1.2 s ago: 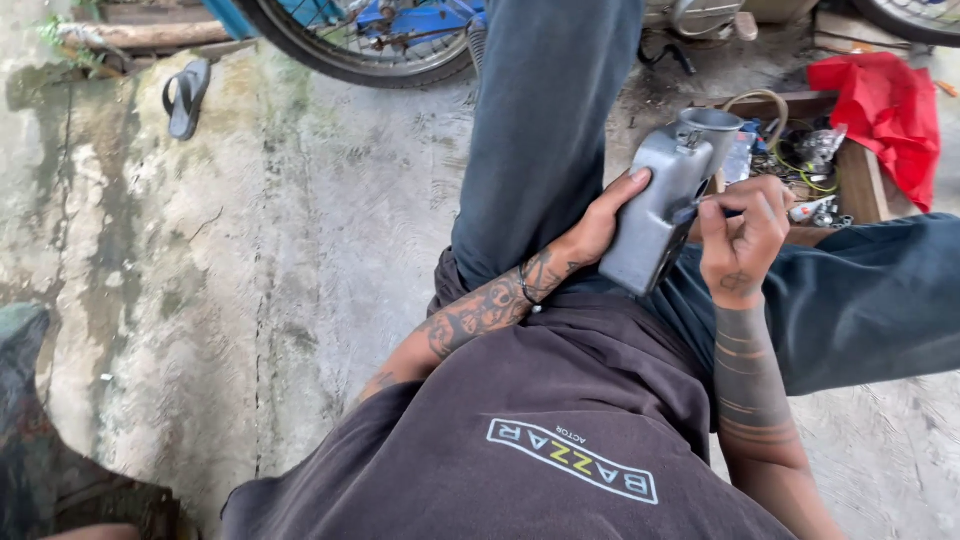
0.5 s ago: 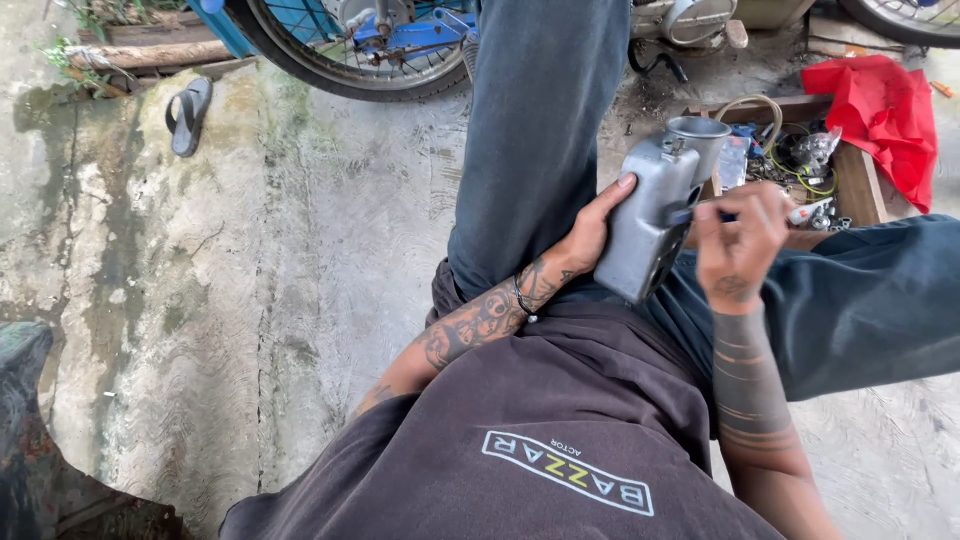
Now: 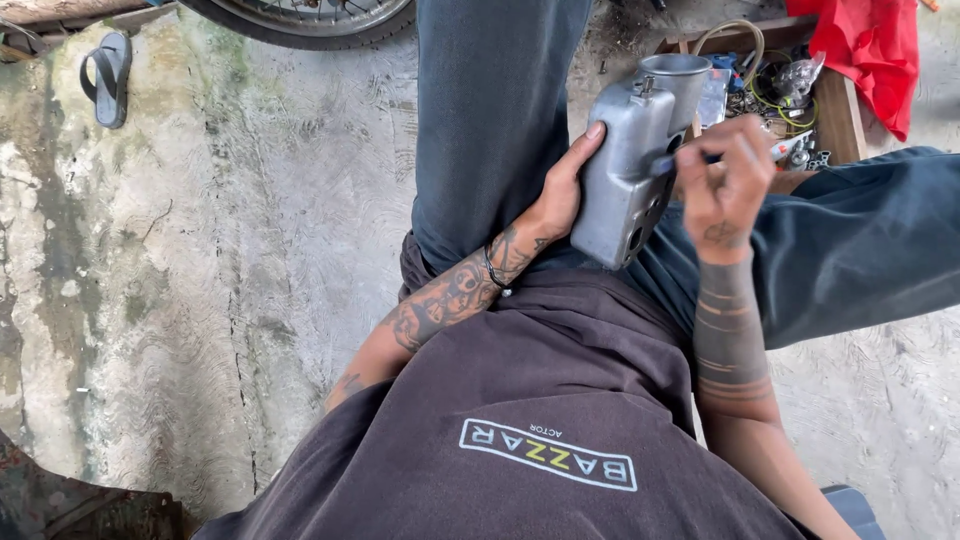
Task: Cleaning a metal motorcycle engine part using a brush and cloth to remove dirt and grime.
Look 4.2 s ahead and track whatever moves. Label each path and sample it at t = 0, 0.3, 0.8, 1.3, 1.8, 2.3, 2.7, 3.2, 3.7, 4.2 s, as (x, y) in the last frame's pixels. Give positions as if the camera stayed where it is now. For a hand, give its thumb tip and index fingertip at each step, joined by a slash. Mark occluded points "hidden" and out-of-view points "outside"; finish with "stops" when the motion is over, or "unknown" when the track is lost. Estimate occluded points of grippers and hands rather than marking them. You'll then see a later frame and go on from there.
grey metal engine part: (631, 162) (631, 168) (641, 167) (627, 163) (632, 164) (631, 171) (637, 172) (636, 177) (645, 184) (636, 179)
small dark blue brush: (696, 159) (682, 168) (719, 157) (672, 167) (707, 148) (685, 164) (754, 141) (751, 141) (705, 171) (697, 172)
left hand: (616, 119)/(636, 142) (614, 121)/(632, 146) (616, 127)/(646, 142) (626, 127)/(642, 129) (629, 128)/(643, 109) (632, 131)/(651, 118) (605, 130)/(638, 138) (628, 148)/(634, 118) (625, 176)/(645, 120) (620, 177)/(634, 136)
right hand: (682, 148)/(689, 157) (669, 156)/(680, 167) (704, 140)/(714, 158) (667, 148)/(678, 163) (699, 134)/(704, 151) (682, 143)/(689, 161) (776, 133)/(758, 151) (780, 139)/(787, 118) (713, 158)/(716, 159) (699, 148)/(702, 158)

